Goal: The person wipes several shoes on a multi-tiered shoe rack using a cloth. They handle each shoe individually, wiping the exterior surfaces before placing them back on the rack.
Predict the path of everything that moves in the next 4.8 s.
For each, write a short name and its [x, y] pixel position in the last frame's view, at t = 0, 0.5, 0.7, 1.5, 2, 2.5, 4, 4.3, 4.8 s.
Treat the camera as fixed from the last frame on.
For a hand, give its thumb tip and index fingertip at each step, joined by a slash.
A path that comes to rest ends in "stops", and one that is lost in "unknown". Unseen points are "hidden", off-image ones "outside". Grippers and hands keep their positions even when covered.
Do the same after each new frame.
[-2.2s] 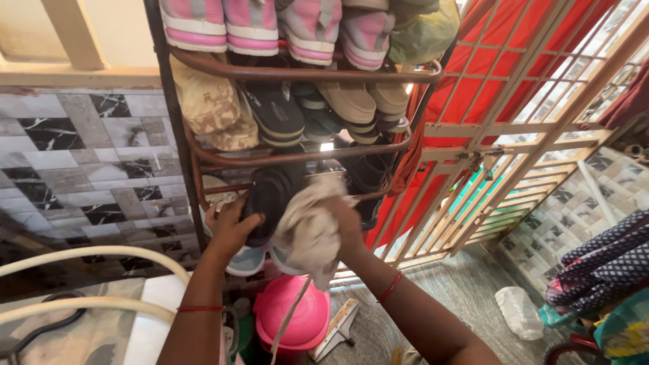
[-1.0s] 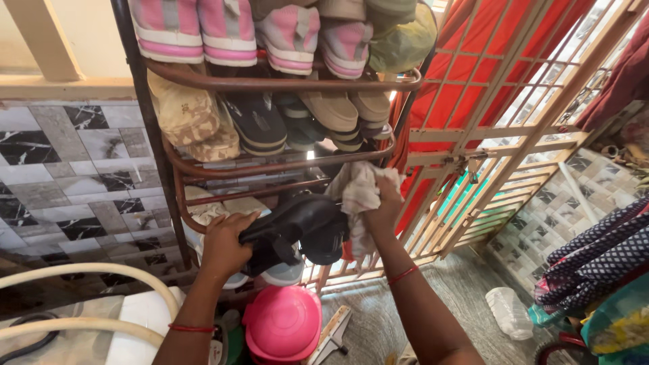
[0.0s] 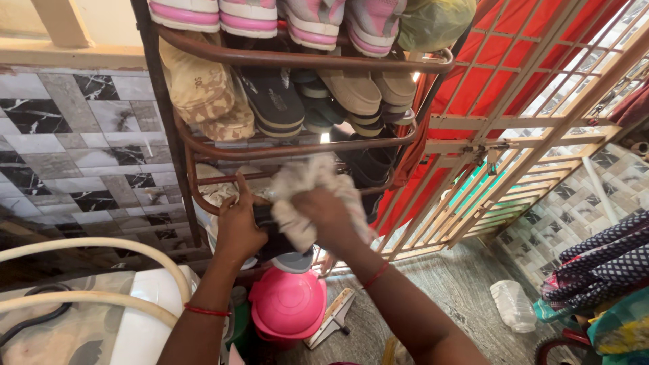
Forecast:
white striped cloth: [314, 198] [364, 191] [389, 189] [299, 191] [316, 201] [322, 232] [339, 204] [265, 207] [324, 220]
black strap shoe: [272, 228] [300, 214] [301, 198] [262, 191] [260, 192] [282, 184] [260, 189] [252, 153] [261, 194]
left hand: [266, 230]/[235, 172] [265, 221]/[236, 169] [272, 211]/[252, 182] [246, 191]/[249, 179] [233, 190]/[244, 183] [258, 199]/[256, 180] [262, 190]/[247, 169] [251, 191]/[242, 172] [246, 181]/[236, 173]
right hand: [304, 223]/[294, 206] [358, 199]/[367, 180] [397, 170]/[401, 160] [283, 236]/[292, 197] [315, 208]/[328, 176] [309, 253]/[318, 224] [321, 223]/[332, 194] [264, 240]/[254, 194] [302, 243]/[312, 218]

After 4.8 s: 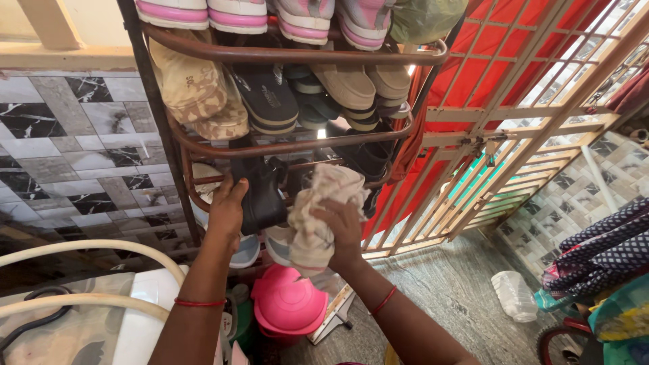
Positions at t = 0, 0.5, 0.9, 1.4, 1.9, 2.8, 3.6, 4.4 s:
white striped cloth: [320, 215] [310, 228] [299, 251] [599, 251] [524, 2] [395, 167] [306, 236] [306, 188]
black strap shoe: [258, 191] [258, 187] [267, 189] [553, 149] outside hidden hidden hidden
black strap shoe: [358, 157] [358, 157] [358, 157] [358, 157] [358, 157] [358, 157] [249, 198] [254, 217]
left hand: [242, 178]/[232, 171] [242, 178]/[236, 168] [260, 186]/[247, 171] [289, 214]/[273, 193] [288, 220]/[273, 195] [293, 215]/[274, 198] [254, 191]/[248, 176] [259, 226]/[264, 181]
right hand: [300, 238]/[309, 213] [289, 259]/[288, 224] [296, 230]/[288, 217] [595, 201]/[605, 166] outside [397, 185]/[388, 154] [316, 219]/[316, 188] [308, 186]/[306, 157]

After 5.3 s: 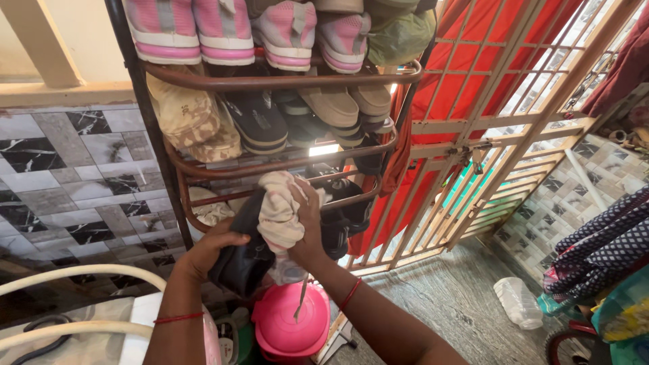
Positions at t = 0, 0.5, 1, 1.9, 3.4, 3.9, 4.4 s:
white striped cloth: [280, 211] [289, 267] [338, 190] [298, 269] [362, 190] [307, 255] [350, 201]
black strap shoe: [246, 248] [239, 229] [288, 195] [245, 179] [263, 112] stops
black strap shoe: [369, 161] [369, 161] [369, 161] [369, 161] hidden [264, 203] [222, 232]
left hand: [243, 238]/[260, 223] [222, 235]/[244, 218] [287, 208]/[285, 188] [212, 190]/[242, 169] [271, 226]/[255, 215] [235, 208]/[232, 196] [189, 220]/[231, 210]
right hand: [264, 229]/[279, 190] [293, 261]/[282, 249] [334, 214]/[344, 180] [286, 259]/[302, 221] [360, 182]/[355, 162] [308, 255]/[307, 233] [349, 202]/[356, 170]

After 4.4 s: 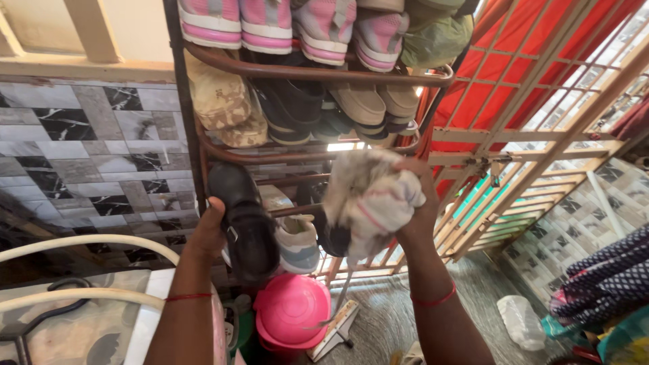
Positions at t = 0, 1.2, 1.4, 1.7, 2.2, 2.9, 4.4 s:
white striped cloth: [372, 200] [280, 233] [287, 251] [284, 312] [301, 250] [280, 215] [353, 259]
black strap shoe: [243, 218] [247, 236] [254, 239] [244, 229] [264, 211] hidden [285, 234]
left hand: [213, 202]/[251, 197] [217, 198]/[249, 193] [223, 200]/[258, 199] [196, 195]/[250, 183] [240, 201]/[253, 190] [255, 197]/[272, 188] [248, 215]/[270, 188]
right hand: [371, 201]/[381, 170] [289, 231]/[282, 212] [292, 251]/[283, 237] [289, 287]/[286, 275] [297, 251]/[319, 230] [283, 243]/[261, 208] [371, 283]/[368, 252]

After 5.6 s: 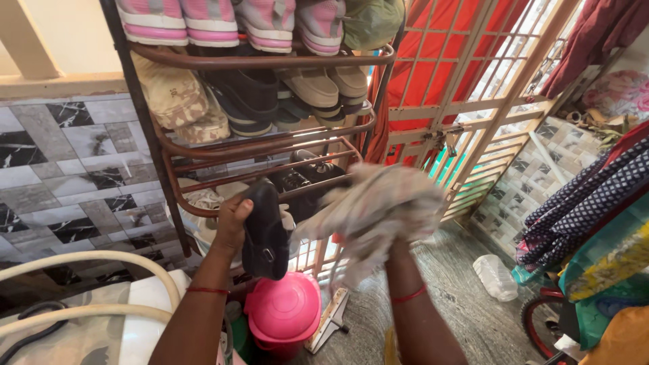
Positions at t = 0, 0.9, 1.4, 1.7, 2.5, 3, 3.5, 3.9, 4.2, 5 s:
white striped cloth: [380, 213] [256, 218] [302, 214] [290, 234] [337, 222] [369, 169] [390, 133] [401, 115] [376, 141] [240, 190]
black strap shoe: [264, 229] [248, 265] [255, 220] [233, 211] [290, 175] hidden hidden hidden hidden hidden
left hand: [251, 203]/[265, 194] [237, 193]/[257, 186] [228, 188]/[247, 182] [188, 189]/[226, 176] [239, 194]/[242, 175] [263, 201]/[246, 194] [257, 197]/[243, 197] [227, 189]/[212, 176] [220, 190]/[208, 176] [183, 202]/[164, 196]
right hand: [379, 202]/[379, 182] [273, 245]/[248, 213] [316, 207]/[312, 194] [295, 275]/[305, 251] [336, 219]/[344, 201] unknown

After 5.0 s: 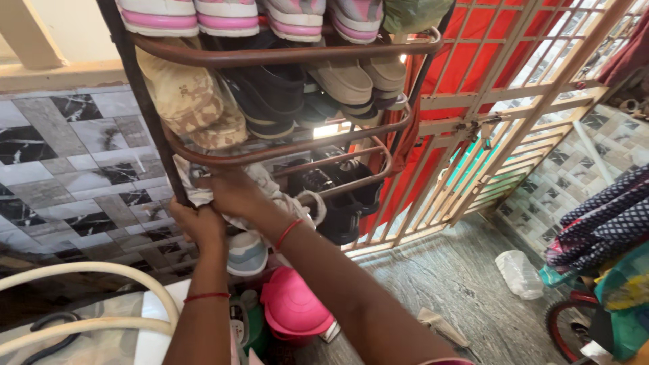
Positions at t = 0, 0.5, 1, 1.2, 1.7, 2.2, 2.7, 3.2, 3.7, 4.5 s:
white striped cloth: [262, 188] [368, 157] [240, 222] [272, 217] [384, 165] [360, 163] [263, 180] [158, 163] [150, 177] [229, 184]
left hand: [202, 199]/[183, 191] [202, 196]/[182, 189] [202, 191]/[185, 190] [203, 194]/[186, 188] [198, 192]/[183, 186] [200, 196]/[185, 193] [197, 192]/[182, 188] [193, 196]/[173, 189] [176, 187]/[144, 183] [246, 183]/[219, 165]
right hand: [218, 197]/[202, 184] [387, 157]/[382, 146] [258, 243]/[235, 222] [299, 215]/[281, 195] [399, 165]/[395, 158] [359, 122]/[365, 117] [253, 151]/[253, 139] [151, 148]/[143, 131] [170, 174]/[154, 156] [240, 178]/[223, 162]

